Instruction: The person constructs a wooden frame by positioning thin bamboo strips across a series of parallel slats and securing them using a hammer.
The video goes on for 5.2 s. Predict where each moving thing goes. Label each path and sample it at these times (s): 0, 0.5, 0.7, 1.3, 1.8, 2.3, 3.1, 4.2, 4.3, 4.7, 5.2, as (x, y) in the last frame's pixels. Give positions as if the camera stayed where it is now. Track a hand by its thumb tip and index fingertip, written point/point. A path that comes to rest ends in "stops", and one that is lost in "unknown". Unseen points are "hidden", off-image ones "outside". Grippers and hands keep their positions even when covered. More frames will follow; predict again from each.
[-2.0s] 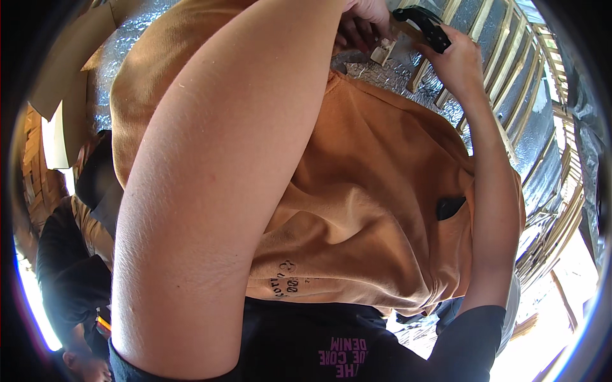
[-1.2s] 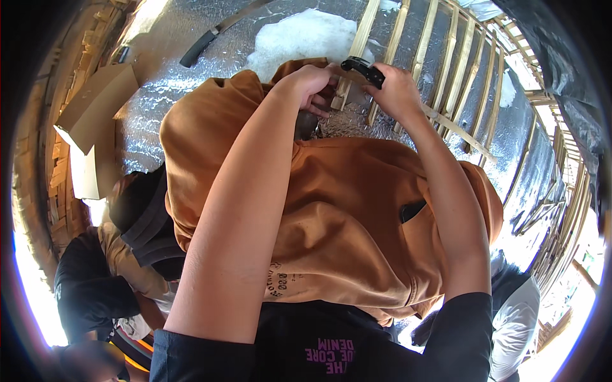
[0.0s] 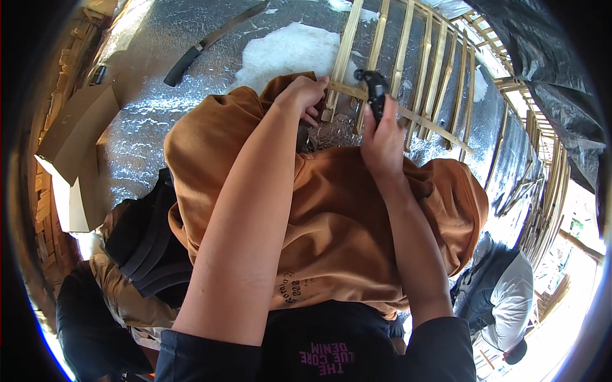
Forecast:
black claw hammer: (375, 92) (365, 96) (352, 101) (356, 97) (354, 96) (365, 86) (370, 84) (377, 88) (370, 89) (362, 85) (356, 97)
long bamboo slat: (347, 40) (345, 43) (344, 45) (344, 46) (347, 49) (345, 52) (344, 59) (347, 49) stops
left hand: (330, 76)/(320, 97) (328, 78)/(320, 98) (329, 79)/(320, 99) (329, 75)/(320, 94) (330, 76)/(320, 95) (327, 79)/(322, 98) (327, 78)/(323, 97) (339, 102)/(326, 104) (339, 102)/(328, 105) stops
right hand: (368, 107)/(381, 96) (353, 113)/(368, 97) (349, 117)/(362, 105) (351, 109)/(364, 103) (354, 107)/(368, 98) (352, 102)/(366, 96) (357, 98)/(372, 94) (364, 101)/(379, 93) (360, 102)/(374, 92) (351, 102)/(364, 90) (355, 110)/(364, 101)

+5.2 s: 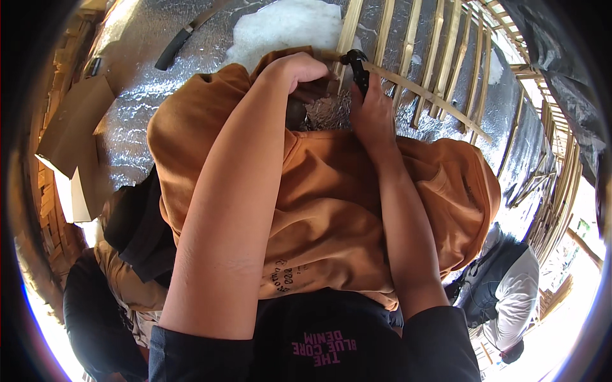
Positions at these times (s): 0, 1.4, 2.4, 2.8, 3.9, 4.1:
black claw hammer: (359, 71) (467, 84) (464, 83) (458, 81) (453, 76) hidden
long bamboo slat: (351, 19) (346, 10) (340, 6) (339, 0) stops
left hand: (339, 78)/(331, 81) (332, 42)/(329, 51) (322, 49)/(314, 50) (316, 43)/(306, 46) stops
right hand: (357, 84)/(367, 74) (466, 72)/(461, 73) (465, 72)/(457, 78) (458, 68)/(450, 73) (447, 64)/(439, 71) unknown

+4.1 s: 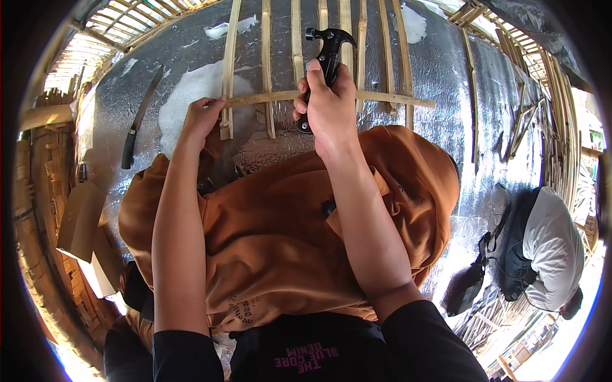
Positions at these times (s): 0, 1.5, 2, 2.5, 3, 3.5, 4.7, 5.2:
black claw hammer: hidden (321, 71) (459, 77) (513, 136) (503, 136) (489, 125) (483, 123) (483, 120)
thin bamboo cross strip: (327, 95) (320, 92) (310, 93) (319, 94) stops
long bamboo slat: (296, 46) (296, 46) (296, 46) (296, 46) (296, 46) (292, 41) (282, 41) (282, 41)
left hand: (226, 97)/(221, 107) (213, 89)/(203, 96) (287, 101)/(280, 81) (289, 120)/(290, 102) (319, 116)/(324, 85) (283, 127)/(284, 103) (306, 125)/(293, 115) (329, 126)/(326, 106)

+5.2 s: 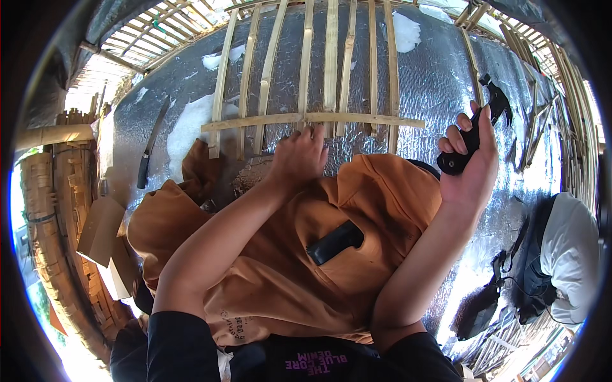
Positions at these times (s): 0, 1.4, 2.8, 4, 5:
left hand: (323, 148)/(318, 129) (321, 147)/(332, 132) (306, 150)/(317, 136) (362, 138)/(378, 119) (371, 134)/(367, 107)

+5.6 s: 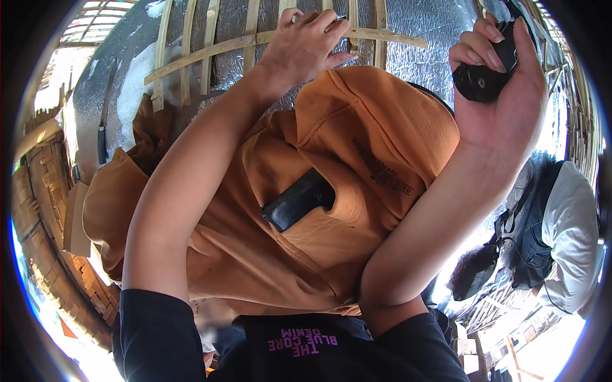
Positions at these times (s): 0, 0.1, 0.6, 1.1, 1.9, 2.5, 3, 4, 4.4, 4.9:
black claw hammer: (497, 55) (496, 56) (508, 61) (516, 94) (425, 60) (421, 58) (451, 53) (452, 48) (448, 47) (446, 49)
thin bamboo cross strip: (277, 35) (277, 38) (274, 39) (282, 36) (266, 35) (262, 37) (251, 28) (217, 39) (196, 45) (203, 46)
left hand: (350, 56)/(345, 26) (350, 49)/(347, 22) (372, 43)/(379, 29) (376, 49)/(382, 33) (389, 38)/(401, 29) (385, 33)/(392, 30) (403, 22)/(412, 11) (403, 19)/(401, 13) (399, 17)/(395, 13) (405, 18)/(398, 12)
right hand: (518, 30)/(487, 19) (518, 31)/(487, 19) (530, 39)/(508, 36) (495, 68)/(500, 79) (381, 70)/(399, 65) (381, 63)/(399, 55) (417, 56)/(427, 45) (415, 53)/(428, 45) (412, 53)/(425, 39) (414, 51)/(421, 33)

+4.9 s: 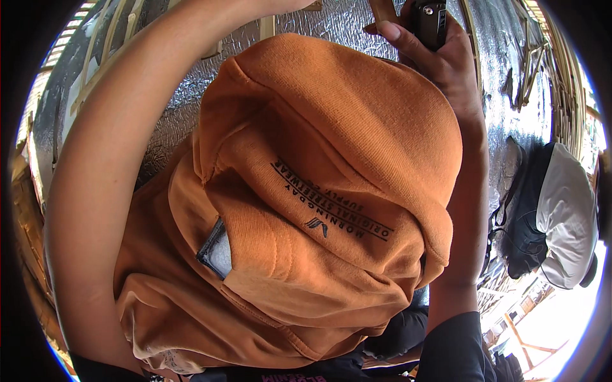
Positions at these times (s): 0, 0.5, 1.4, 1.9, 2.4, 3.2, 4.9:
black claw hammer: (429, 17) (426, 18) (451, 11) (443, 11) (400, 30) (382, 43) (392, 48)
thin bamboo cross strip: (105, 67) (102, 73) hidden hidden (227, 22) (221, 33) (216, 33)
left hand: outside outside outside outside (357, 12)/(352, 1) (331, 34)/(337, 21) (345, 58)/(345, 15)
right hand: (383, 20)/(392, 0) (385, 24)/(391, 3) outside/(395, 9) (392, 7)/(399, 5) (363, 52)/(373, 37) (351, 63)/(365, 52) (366, 65)/(375, 59)

